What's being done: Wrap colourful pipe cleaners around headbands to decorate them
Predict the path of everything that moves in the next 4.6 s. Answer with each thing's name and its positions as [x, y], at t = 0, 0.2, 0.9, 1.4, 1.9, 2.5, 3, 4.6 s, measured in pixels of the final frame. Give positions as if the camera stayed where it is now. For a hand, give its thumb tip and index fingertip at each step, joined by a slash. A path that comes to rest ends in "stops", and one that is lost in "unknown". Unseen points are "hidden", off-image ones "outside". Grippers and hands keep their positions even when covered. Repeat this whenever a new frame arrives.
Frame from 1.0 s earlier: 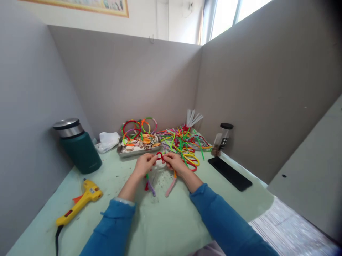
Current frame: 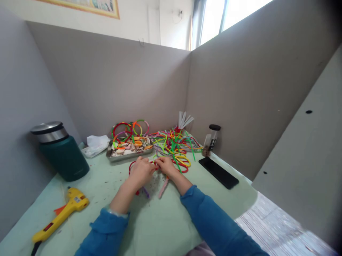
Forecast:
multicoloured wrapped headband: [156, 166] [156, 166] [155, 160] [155, 161] [153, 165] [160, 148] [161, 149] [153, 165]
red pipe cleaner: [132, 167] [130, 166] [149, 177] [146, 181] [132, 175] [130, 181] [137, 162] [122, 169]
left hand: [155, 167]/[154, 172] [155, 171]/[152, 176] [150, 155]/[150, 156] [153, 160]/[152, 164] [131, 156]/[130, 153] [143, 152]/[138, 165] [161, 170]/[154, 174] [150, 161]/[148, 168]

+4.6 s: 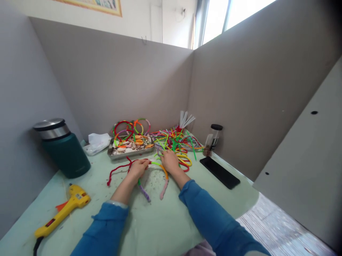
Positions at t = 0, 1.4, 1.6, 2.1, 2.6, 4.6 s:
multicoloured wrapped headband: [154, 164] [160, 165] [164, 169] [162, 169] [162, 171] [162, 172]
purple pipe cleaner: [159, 149] [160, 154] [163, 154] [154, 163] [149, 159] [149, 159]
left hand: [151, 160]/[150, 167] [156, 164]/[155, 165] [158, 168]/[160, 168] [157, 167]/[159, 163] [160, 167]/[159, 169] [159, 168]/[160, 168]
right hand: [162, 156]/[161, 156] [161, 151]/[163, 154] [166, 149]/[168, 153] [158, 159]/[156, 160] [174, 142]/[171, 142] unknown

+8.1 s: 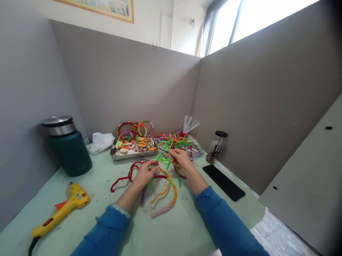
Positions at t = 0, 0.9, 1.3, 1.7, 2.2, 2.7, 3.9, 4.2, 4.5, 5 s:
multicoloured wrapped headband: [165, 177] [165, 177] [165, 177] [165, 177] [165, 177] [163, 177] [152, 151] [158, 167] [164, 174] [162, 174]
green pipe cleaner: [168, 158] [159, 158] [160, 157] [160, 157] [160, 157] [162, 154] [162, 154] [162, 154] [162, 154] hidden
orange pipe cleaner: [166, 188] [161, 192] [160, 192] [160, 192] [160, 192] [160, 192] [163, 160] [167, 183] [171, 185] [170, 186]
right hand: [169, 151]/[169, 153] [161, 160]/[161, 162] [160, 166]/[159, 168] [158, 165]/[158, 167] [160, 166]/[162, 168] [164, 171]/[163, 171] [169, 161]/[167, 162] [159, 163]/[156, 166] [174, 149]/[174, 151] [175, 133]/[175, 136]

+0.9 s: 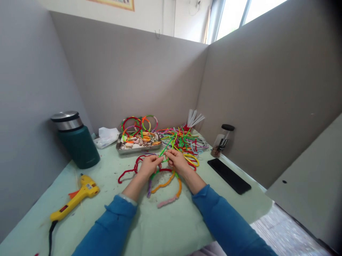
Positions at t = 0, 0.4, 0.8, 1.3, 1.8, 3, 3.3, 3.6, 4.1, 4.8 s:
multicoloured wrapped headband: [168, 171] [168, 171] [168, 171] [168, 171] [168, 170] [157, 144] [162, 160] [169, 167] stops
orange pipe cleaner: [166, 184] [166, 184] [166, 184] [166, 184] [166, 184] [167, 153] [172, 175] [176, 177] stops
left hand: [163, 157]/[161, 165] [163, 159]/[161, 160] [160, 156]/[159, 158] [162, 158]/[162, 163] [164, 170]/[162, 168] [148, 151]/[146, 152] [162, 158]/[159, 162] [168, 164]/[166, 168] [166, 165]/[165, 168] [166, 167]/[164, 170]
right hand: [165, 153]/[166, 156] [165, 159]/[163, 161] [163, 158]/[163, 160] [165, 159]/[167, 162] [168, 164]/[168, 164] [173, 154]/[172, 155] [163, 157]/[161, 159] [178, 143]/[179, 145] [179, 127]/[179, 130] [176, 114]/[178, 115]

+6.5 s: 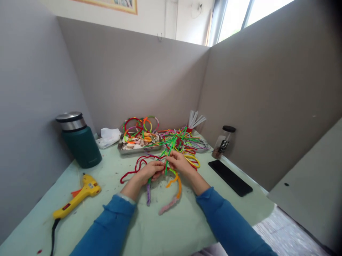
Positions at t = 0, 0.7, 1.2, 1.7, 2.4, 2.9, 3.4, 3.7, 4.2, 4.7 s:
multicoloured wrapped headband: [168, 169] [153, 157] [167, 166] [168, 168] [169, 172] [166, 162] stops
green pipe cleaner: [169, 154] [168, 156] [167, 152] [169, 151] [169, 149] [165, 142] stops
left hand: [166, 168]/[165, 169] [148, 157]/[151, 156] [165, 161]/[163, 164] unknown
right hand: [166, 158]/[171, 161] [174, 155]/[176, 158] [165, 153]/[167, 158] [167, 154]/[169, 159] [167, 156]/[168, 161] [167, 157]/[167, 161] [162, 163]/[164, 165] [162, 161]/[165, 165] [161, 161]/[163, 166] [163, 163]/[164, 162]

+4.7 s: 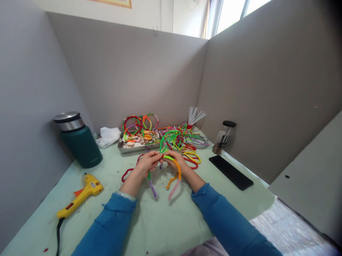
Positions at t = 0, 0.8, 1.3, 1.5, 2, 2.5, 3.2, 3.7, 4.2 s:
multicoloured wrapped headband: [165, 156] [165, 159] [165, 160] [165, 160] [169, 162] [170, 161] [170, 159] [164, 155] [162, 157]
green pipe cleaner: [164, 139] [164, 144] [168, 145] [168, 146] [174, 146] [175, 145] [174, 148] [169, 149] [167, 154]
left hand: [163, 154]/[160, 157] [164, 157]/[161, 159] [163, 157]/[162, 157] [162, 155]/[163, 161] [167, 160]/[166, 162] [169, 162]/[166, 161] [167, 158]/[169, 157] [161, 155]/[160, 156] [163, 154]/[161, 158]
right hand: [163, 160]/[164, 159] [166, 156]/[167, 159] [165, 157]/[166, 159] [165, 157]/[166, 158] [166, 152]/[170, 158] [167, 151]/[170, 157] [164, 156]/[168, 161] [174, 144]/[171, 152] [159, 166]/[160, 171]

